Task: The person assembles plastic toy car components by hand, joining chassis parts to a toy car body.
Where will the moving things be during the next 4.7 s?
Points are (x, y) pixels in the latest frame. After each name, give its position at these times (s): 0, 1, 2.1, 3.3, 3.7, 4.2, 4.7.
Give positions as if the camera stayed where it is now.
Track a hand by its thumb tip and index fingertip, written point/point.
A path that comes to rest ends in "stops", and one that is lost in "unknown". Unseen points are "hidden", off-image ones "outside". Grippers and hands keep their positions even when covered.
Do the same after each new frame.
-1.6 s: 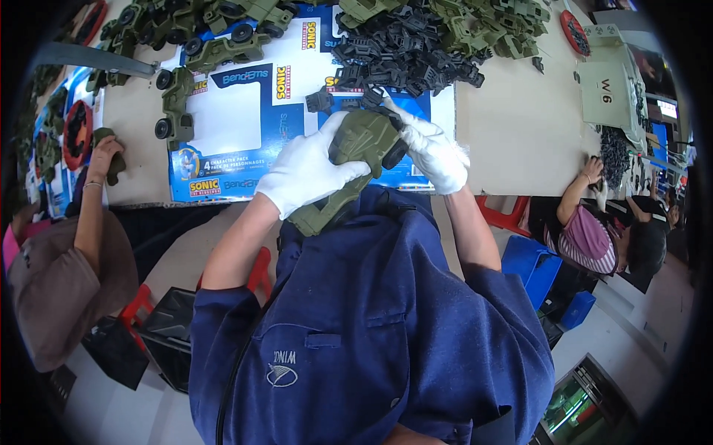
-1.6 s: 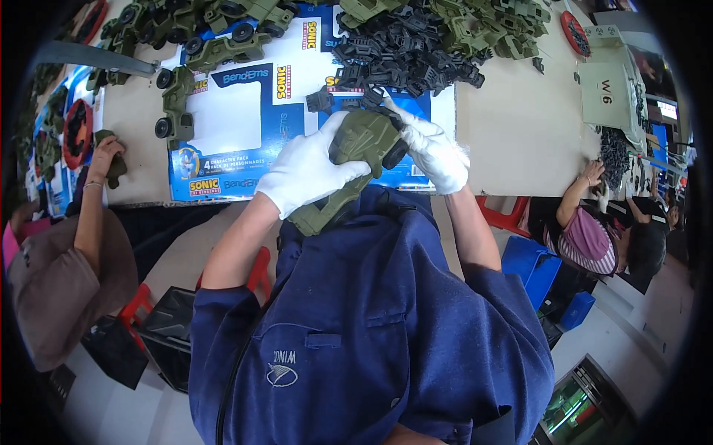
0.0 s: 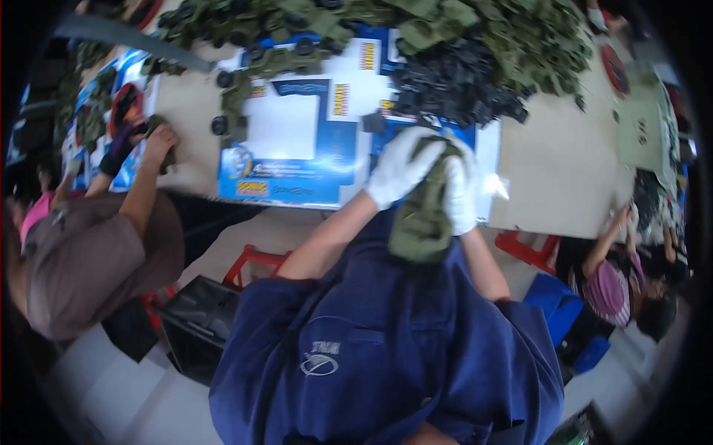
green toy car: (428, 200) (572, 150) hidden hidden hidden hidden hidden
green toy car: (233, 108) (350, 164) (332, 159) (395, 200) (425, 203) (430, 207) (431, 206)
black plastic chassis part: hidden (401, 138) (403, 130) (430, 132) hidden hidden hidden
left hand: (434, 153)/(430, 139) (352, 180)/(330, 177) (342, 143)/(300, 124) (418, 188)/(404, 134) (411, 160)/(404, 115) (397, 132)/(411, 129) (399, 140)/(414, 130)
right hand: (450, 160)/(452, 137) (398, 181)/(396, 152) (419, 141)/(402, 124) (450, 153)/(433, 124) (417, 197)/(422, 124) (417, 164)/(430, 135) (423, 163)/(434, 138)

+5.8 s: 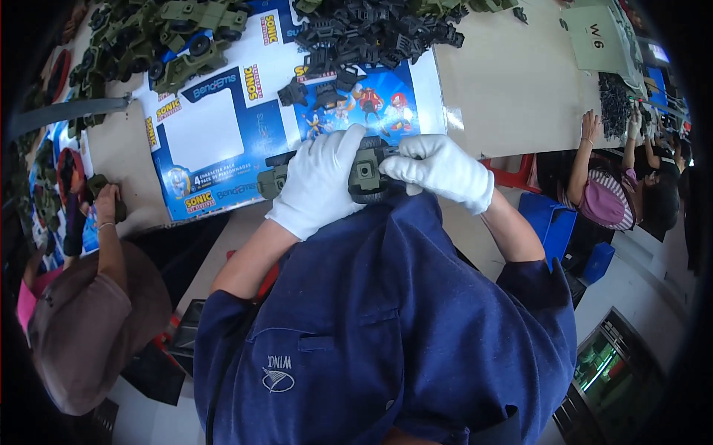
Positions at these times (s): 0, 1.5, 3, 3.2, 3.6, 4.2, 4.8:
green toy car: (329, 175) (327, 204) (554, 86) hidden hidden hidden hidden
green toy car: (192, 62) (192, 62) (230, 144) (242, 153) (266, 158) (293, 160) (327, 168)
black plastic chassis part: (389, 158) (386, 179) hidden hidden hidden hidden hidden
black plastic chassis part: (293, 93) (293, 93) (289, 100) (324, 128) (371, 139) (365, 116) (363, 104)
left hand: (368, 189)/(359, 129) (358, 192)/(358, 156) (235, 142)/(246, 165) (251, 153)/(235, 152) (286, 162)/(255, 125) (304, 160)/(271, 120) (341, 165)/(319, 118)
right hand: (382, 166)/(397, 177) (383, 185)/(396, 203) (298, 101)/(292, 93) (342, 132)/(325, 123) (386, 149)/(378, 121) (369, 133)/(366, 102) (379, 116)/(355, 92)

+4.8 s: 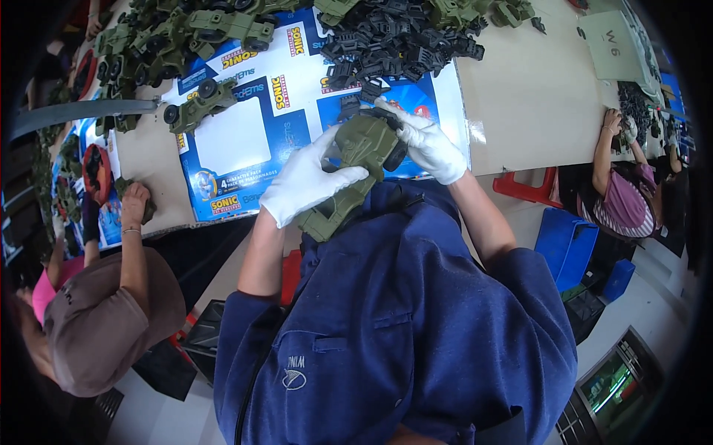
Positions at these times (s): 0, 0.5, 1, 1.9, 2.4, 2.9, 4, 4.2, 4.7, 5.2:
green toy car: (350, 175) (346, 173) (354, 156) (398, 148) (515, 52) (515, 52) hidden hidden hidden hidden
green toy car: (200, 106) (200, 106) (200, 106) (200, 106) (241, 112) (291, 140) (346, 168) (346, 167) (367, 166) (384, 159)
black plastic chassis part: (385, 116) (383, 114) (371, 89) hidden hidden hidden hidden hidden hidden hidden
black plastic chassis part: (373, 90) (373, 90) (373, 90) (373, 90) (373, 90) (409, 107) (386, 100) (388, 101) (366, 91) hidden
left hand: (364, 173)/(344, 128) (365, 168)/(348, 126) (376, 142)/(349, 109) (334, 107)/(323, 95) (254, 127)/(238, 103) (291, 134)/(260, 118) (371, 160)/(360, 124) (372, 161)/(363, 126) (367, 136)/(342, 80) (377, 105)/(373, 97)
right hand: (401, 127)/(379, 104) (405, 126)/(380, 103) (377, 146)/(375, 78) (433, 101)/(427, 93) (419, 110)/(421, 94) (415, 109)/(407, 112) (409, 111)/(378, 91) (409, 116)/(381, 91) (376, 152)/(374, 74) (404, 118)/(408, 94)

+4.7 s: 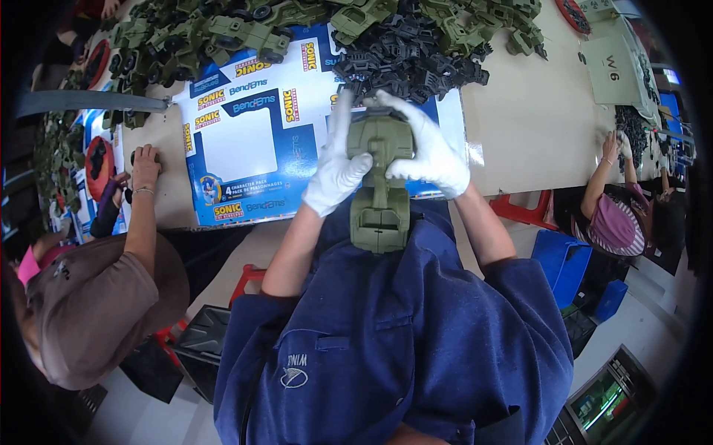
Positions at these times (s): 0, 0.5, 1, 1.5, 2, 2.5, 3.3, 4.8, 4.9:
green toy car: (380, 180) (392, 175) (533, 62) (533, 62) hidden hidden hidden hidden hidden
green toy car: (247, 37) (247, 37) (248, 33) (300, 131) (302, 130) (327, 162) (356, 186) (547, 82) (547, 82)
black plastic chassis part: (357, 121) (357, 121) (357, 121) (367, 123) (405, 144) (400, 113) (393, 127) hidden hidden
left hand: (377, 153)/(355, 98) (385, 124)/(381, 116) (251, 37)/(241, 44) (297, 168)/(299, 158) (289, 117)/(232, 101) (343, 155)/(315, 107) (380, 175)/(352, 124) (359, 33)/(328, 16) (360, 37)/(330, 19)
right hand: (383, 168)/(386, 94) (410, 138)/(414, 116) (421, 125)/(426, 113) (374, 130)/(381, 122) (417, 148)/(424, 134) (408, 123)/(399, 104) (408, 134)/(388, 113) (469, 116)/(482, 104) (460, 114)/(471, 102)

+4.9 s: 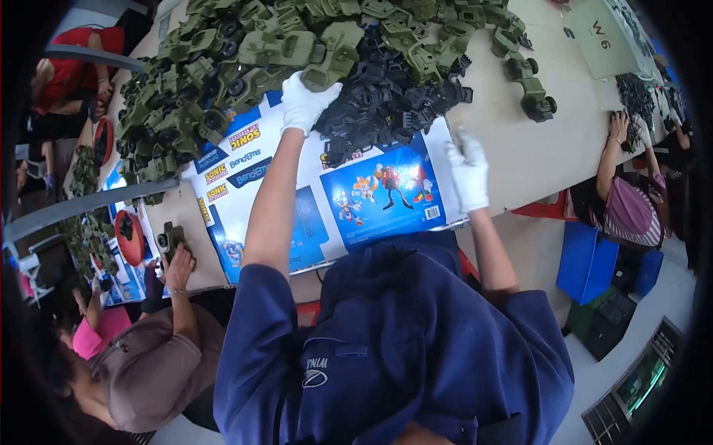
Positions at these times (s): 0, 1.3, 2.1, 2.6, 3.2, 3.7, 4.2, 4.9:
green toy car: (332, 57) (332, 238) (333, 268) (344, 266) (372, 245) (476, 139) (476, 139) hidden
green toy car: hidden hidden (255, 174) (255, 174) (255, 174) (265, 164) (311, 224) (345, 244)
black plastic chassis part: hidden (390, 203) (378, 172) (363, 165) hidden hidden hidden hidden
black plastic chassis part: hidden hidden hidden hidden hidden (396, 191) (419, 188) (377, 176)
left hand: (333, 90)/(301, 76) (353, 222)/(326, 176) (365, 239)/(358, 194) (377, 226)/(335, 171) (354, 179)/(352, 172) (271, 145)/(230, 164) (327, 215)/(288, 181) (366, 233)/(353, 188)
right hand: (449, 144)/(458, 127) (381, 160)/(381, 145) (393, 188)/(372, 163) (377, 227)/(360, 155) (405, 182)/(409, 156) (402, 186)/(416, 156) (418, 194)/(418, 167) (393, 182)/(370, 161)

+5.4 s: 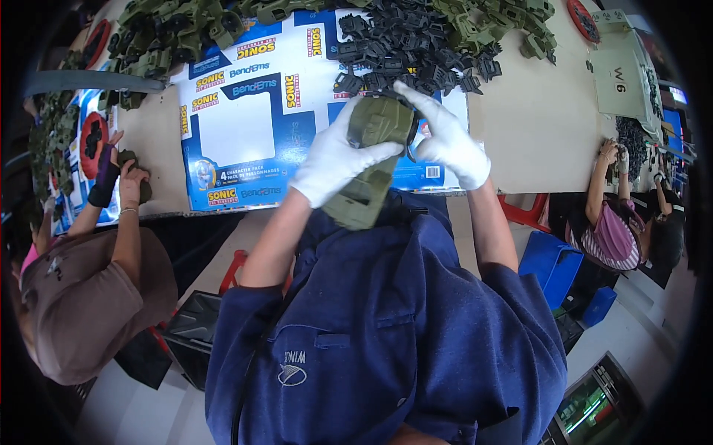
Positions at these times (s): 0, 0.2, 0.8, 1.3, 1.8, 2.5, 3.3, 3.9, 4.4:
green toy car: (369, 162) (383, 170) (457, 137) (572, 100) (572, 100) (572, 100) (572, 100) (572, 100) hidden
green toy car: hidden hidden outside outside (326, 134) (364, 173) (371, 175) (436, 130) (537, 78)
black plastic chassis part: (362, 105) (362, 105) (362, 105) (365, 103) (395, 98) (401, 111) (385, 107) hidden hidden
left hand: (397, 151)/(368, 103) (400, 154)/(366, 86) (360, 45)/(345, 44) outside (324, 117)/(329, 102) (389, 168)/(367, 112) (376, 139)/(373, 89) (364, 72)/(350, 60) (293, 30)/(287, 5)
right hand: (405, 143)/(401, 91) (387, 160)/(401, 87) (489, 111)/(495, 111) (372, 114)/(382, 97) (380, 105)/(382, 97) (424, 114)/(400, 97) (383, 182)/(391, 98) (444, 124)/(468, 98) (396, 93)/(398, 76)

